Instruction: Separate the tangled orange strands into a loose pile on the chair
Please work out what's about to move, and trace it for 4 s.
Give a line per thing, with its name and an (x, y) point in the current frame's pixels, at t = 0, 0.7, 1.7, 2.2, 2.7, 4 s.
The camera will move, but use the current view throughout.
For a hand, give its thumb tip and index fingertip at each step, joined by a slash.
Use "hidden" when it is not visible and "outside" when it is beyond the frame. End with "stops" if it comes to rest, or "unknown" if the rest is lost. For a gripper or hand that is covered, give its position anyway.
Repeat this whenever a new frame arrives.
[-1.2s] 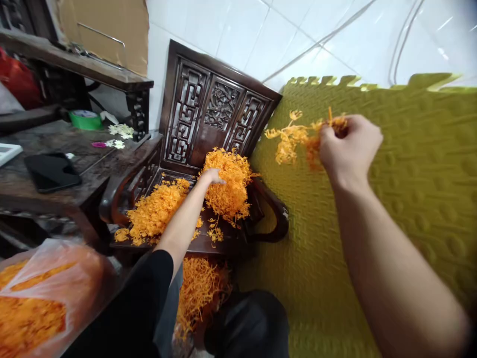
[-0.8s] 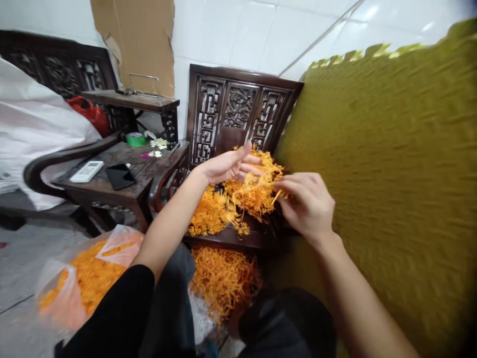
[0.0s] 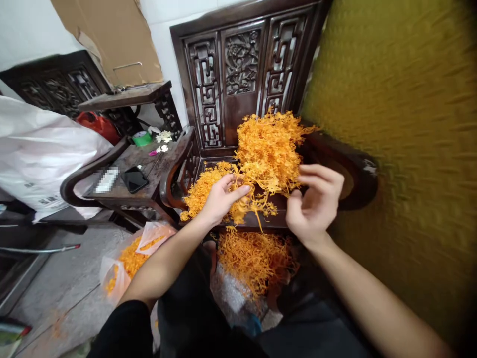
branching sprig of orange strands: (253, 195) (252, 200) (222, 209) (212, 202) (218, 201) (210, 198)
left hand: (251, 187)/(244, 183) (252, 199)/(250, 191) (225, 183)/(219, 199) (223, 191)/(222, 190) (222, 191)/(218, 181) (203, 195)/(213, 187)
right hand: (289, 191)/(291, 178) (264, 190)/(268, 171) (242, 168)/(246, 178) (220, 171)/(219, 165) (205, 180)/(213, 189) (222, 169)/(218, 168)

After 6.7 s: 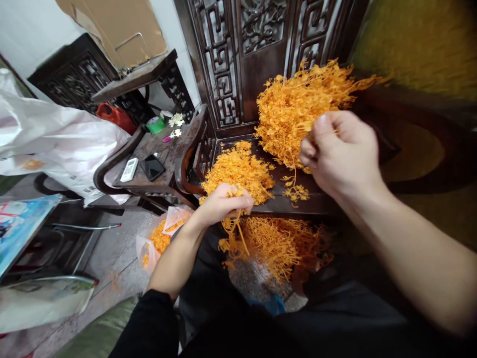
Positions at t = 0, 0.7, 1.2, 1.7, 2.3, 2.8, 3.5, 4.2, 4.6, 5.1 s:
branching sprig of orange strands: (236, 223) (259, 201) (249, 185) (249, 188) (248, 191) (227, 176) (236, 172) (231, 170) (220, 163) (204, 156)
left hand: (257, 198)/(248, 213) (252, 176)/(255, 183) (256, 189)/(250, 171) (263, 186)/(252, 179) (261, 179)/(254, 189) (236, 168)/(233, 176) (243, 163)/(242, 175) (226, 154)/(231, 167) (223, 150)/(228, 162) (204, 148)/(208, 158)
right hand: (291, 134)/(297, 145) (287, 141)/(281, 143) (269, 173)/(266, 177) (262, 174)/(259, 178) (252, 182)/(256, 179) (302, 140)/(301, 147) (289, 140)/(288, 157) (252, 173)/(258, 178) (244, 189)/(239, 192) (245, 215)/(256, 224)

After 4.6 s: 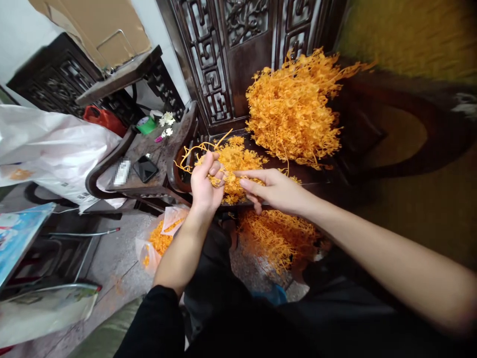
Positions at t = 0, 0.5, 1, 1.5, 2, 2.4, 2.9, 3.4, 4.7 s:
branching sprig of orange strands: (210, 159) (195, 154) (238, 163) (237, 169) (235, 168) (228, 163) (224, 166) (223, 161) (235, 161)
left hand: (212, 146)/(218, 158) (195, 146)/(199, 155) (234, 172)/(240, 148) (238, 157)/(230, 158) (259, 180)/(239, 167) (233, 158)/(225, 167) (221, 159)/(214, 165) (222, 155)/(215, 163) (243, 157)/(234, 164)
right hand: (236, 184)/(232, 188) (240, 209)/(252, 218) (255, 167)/(248, 151) (253, 162)/(252, 164) (240, 167)/(245, 169) (252, 154)/(260, 164) (262, 152)/(271, 150) (237, 171)/(234, 157) (241, 165)/(245, 168)

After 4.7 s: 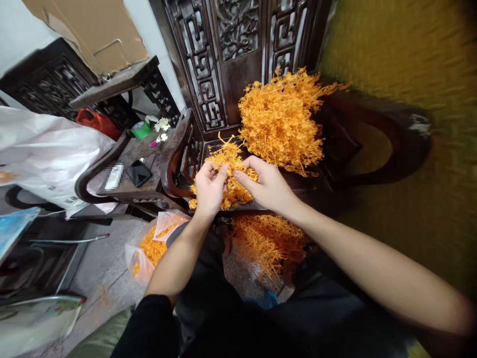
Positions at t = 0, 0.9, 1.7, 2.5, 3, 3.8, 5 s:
branching sprig of orange strands: (226, 167) (220, 172) (212, 161) (175, 148) (224, 169) (171, 151) (230, 187)
left hand: (233, 164)/(225, 170) (222, 168)/(219, 173) (212, 159)/(207, 169) (185, 148)/(183, 161) (225, 157)/(215, 161) (181, 153)/(175, 160) (235, 164)/(227, 161)
right hand: (231, 171)/(235, 174) (222, 177)/(230, 187) (246, 175)/(237, 174) (249, 183)/(253, 188) (237, 171)/(236, 175) (228, 196)/(217, 197) (235, 178)/(233, 186)

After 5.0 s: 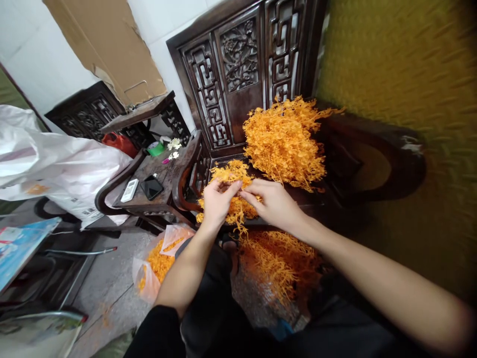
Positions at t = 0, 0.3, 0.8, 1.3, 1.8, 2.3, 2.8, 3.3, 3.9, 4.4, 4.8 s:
branching sprig of orange strands: (237, 201) (226, 182) (203, 171) (236, 194) (234, 202) (237, 198) (231, 214) (232, 188) (234, 180) (226, 221) (235, 223)
left hand: (241, 180)/(233, 177) (233, 177)/(226, 177) (221, 167)/(213, 171) (246, 180)/(244, 195) (240, 178)/(239, 190) (251, 188)/(248, 186) (242, 179)/(237, 188) (240, 185)/(236, 181) (244, 180)/(238, 180) (243, 182)/(245, 193) (240, 184)/(235, 199)
right hand: (241, 193)/(240, 200) (243, 192)/(245, 203) (238, 207)/(245, 219) (241, 187)/(239, 184) (258, 169)/(254, 167) (249, 178)/(249, 182) (275, 156)/(279, 157) (248, 182)/(243, 178) (247, 189)/(247, 192) (261, 178)/(258, 177) (292, 147)/(290, 154)

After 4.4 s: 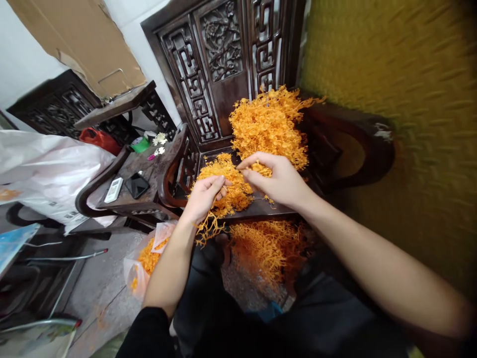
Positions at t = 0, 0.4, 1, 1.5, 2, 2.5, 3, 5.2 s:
branching sprig of orange strands: (211, 217) (220, 218) (212, 219) (226, 210) (264, 277) (232, 234) (248, 240) hidden
left hand: (227, 176)/(230, 187) (223, 179)/(219, 194) (207, 175)/(202, 191) (228, 184)/(225, 203) (296, 284)/(281, 285) (252, 218)/(248, 230) (266, 217)/(273, 230) (218, 225)/(216, 222)
right hand: (244, 171)/(241, 170) (272, 138)/(270, 145) (277, 133)/(275, 142) (232, 181)/(231, 184) (226, 149)/(230, 156) (214, 152)/(217, 151) (219, 152)/(222, 153) unknown

